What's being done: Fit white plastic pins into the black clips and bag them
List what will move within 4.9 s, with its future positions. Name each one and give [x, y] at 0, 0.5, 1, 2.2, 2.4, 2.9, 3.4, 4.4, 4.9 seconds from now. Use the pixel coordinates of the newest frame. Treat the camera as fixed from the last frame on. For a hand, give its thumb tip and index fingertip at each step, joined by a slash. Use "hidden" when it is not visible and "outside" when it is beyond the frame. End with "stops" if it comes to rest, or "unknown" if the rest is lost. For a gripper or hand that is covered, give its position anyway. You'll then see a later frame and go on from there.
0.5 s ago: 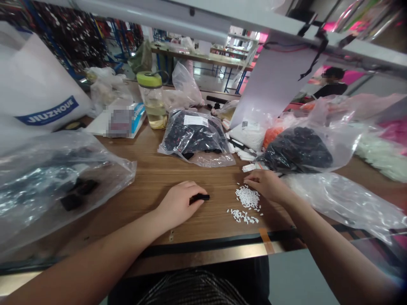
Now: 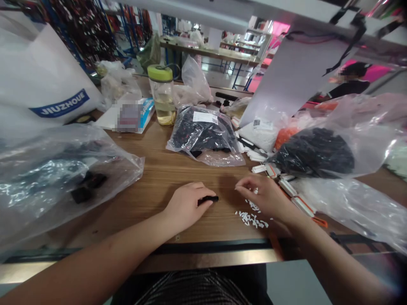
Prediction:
black plastic clip: [209, 199] [208, 200] [207, 200] [210, 200] [210, 200] [211, 199] [207, 200] [205, 193] [203, 183]
small white plastic pin: [236, 189] [213, 199] [213, 199] [213, 199] [214, 200] [214, 199] [213, 197] [210, 193] [205, 182]
small white plastic pin: hidden hidden hidden hidden hidden [240, 186] [211, 199] hidden hidden
left hand: [210, 202]/[216, 198] [209, 203]/[210, 202] [210, 204]/[210, 201] [209, 202]/[209, 202] [209, 202]/[209, 202] [209, 202]/[210, 202] [209, 203]/[209, 202] [207, 196]/[206, 194] [202, 185]/[202, 183]
right hand: [239, 188]/[238, 191] [217, 198]/[218, 201] [218, 201]/[213, 205] [252, 185]/[247, 188] [251, 184]/[248, 187] [241, 186]/[242, 190] [215, 198]/[216, 200] [224, 172]/[217, 170] [220, 149]/[217, 147]

